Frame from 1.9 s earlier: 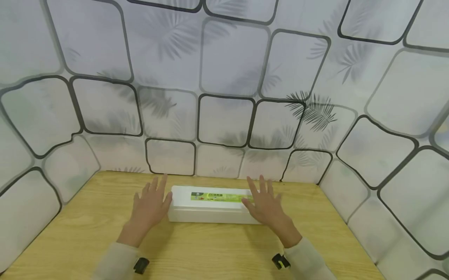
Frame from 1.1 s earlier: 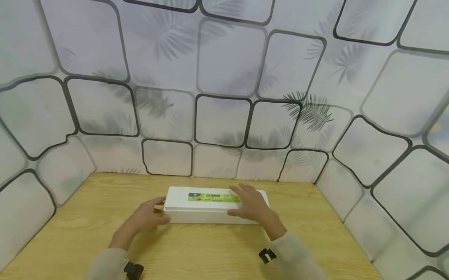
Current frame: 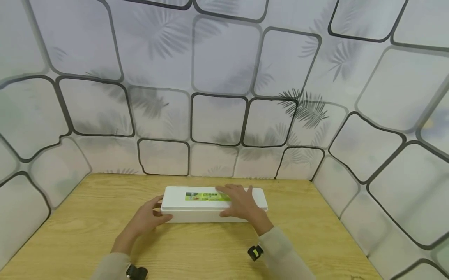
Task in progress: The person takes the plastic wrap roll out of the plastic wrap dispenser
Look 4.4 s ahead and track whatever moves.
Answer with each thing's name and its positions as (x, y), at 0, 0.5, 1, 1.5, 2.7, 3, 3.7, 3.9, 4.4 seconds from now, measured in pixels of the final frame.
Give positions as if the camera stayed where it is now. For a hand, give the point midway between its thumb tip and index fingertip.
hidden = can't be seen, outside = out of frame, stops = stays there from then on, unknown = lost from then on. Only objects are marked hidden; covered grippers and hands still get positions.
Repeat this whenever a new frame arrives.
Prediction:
white dispenser lid with green label: (214, 198) (215, 198) (214, 198) (215, 195) (231, 196) (233, 196) (239, 197) (240, 197) (247, 195)
right hand: (217, 201) (214, 201) (213, 201) (213, 200) (229, 200) (232, 202) (237, 202) (238, 201) (245, 199)

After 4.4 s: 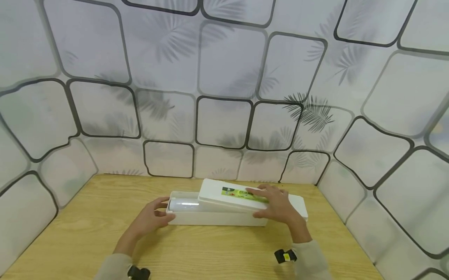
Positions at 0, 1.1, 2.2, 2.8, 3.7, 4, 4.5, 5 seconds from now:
white dispenser lid with green label: (251, 198) (270, 193) (297, 196) (304, 197) (309, 202) (311, 204) (314, 207) (313, 210)
right hand: (249, 202) (268, 195) (292, 197) (299, 198) (305, 202) (307, 203) (309, 204) (307, 207)

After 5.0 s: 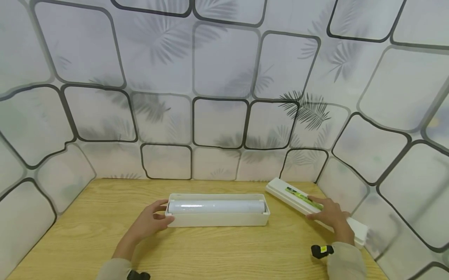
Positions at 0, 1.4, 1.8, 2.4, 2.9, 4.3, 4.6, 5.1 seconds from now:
right hand: (307, 205) (303, 205) (291, 203) (286, 203) (274, 202) (235, 200) (230, 203) (227, 207)

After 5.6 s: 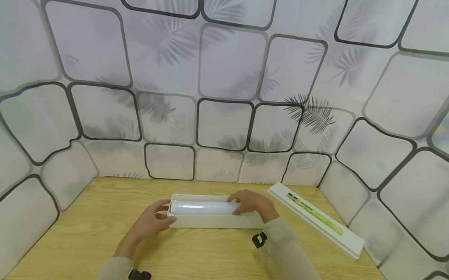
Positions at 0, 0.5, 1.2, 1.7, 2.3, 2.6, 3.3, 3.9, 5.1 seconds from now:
plastic wrap roll: (219, 208) (219, 208) (219, 208) (218, 206) (218, 205) (218, 204) (219, 202) (222, 200) (233, 199)
right hand: (230, 208) (233, 208) (234, 208) (232, 204) (232, 202) (232, 201) (233, 200) (236, 199) (246, 200)

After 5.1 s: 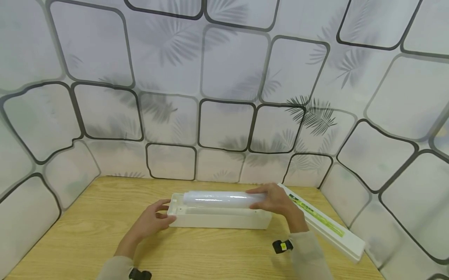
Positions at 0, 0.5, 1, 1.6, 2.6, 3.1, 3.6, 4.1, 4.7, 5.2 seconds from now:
plastic wrap roll: (234, 200) (240, 202) (248, 203) (254, 201) (265, 196) (271, 196) (275, 195) (278, 196) (278, 199) (276, 201)
right hand: (247, 200) (253, 203) (261, 205) (267, 203) (277, 200) (282, 199) (285, 199) (288, 199) (289, 203) (287, 204)

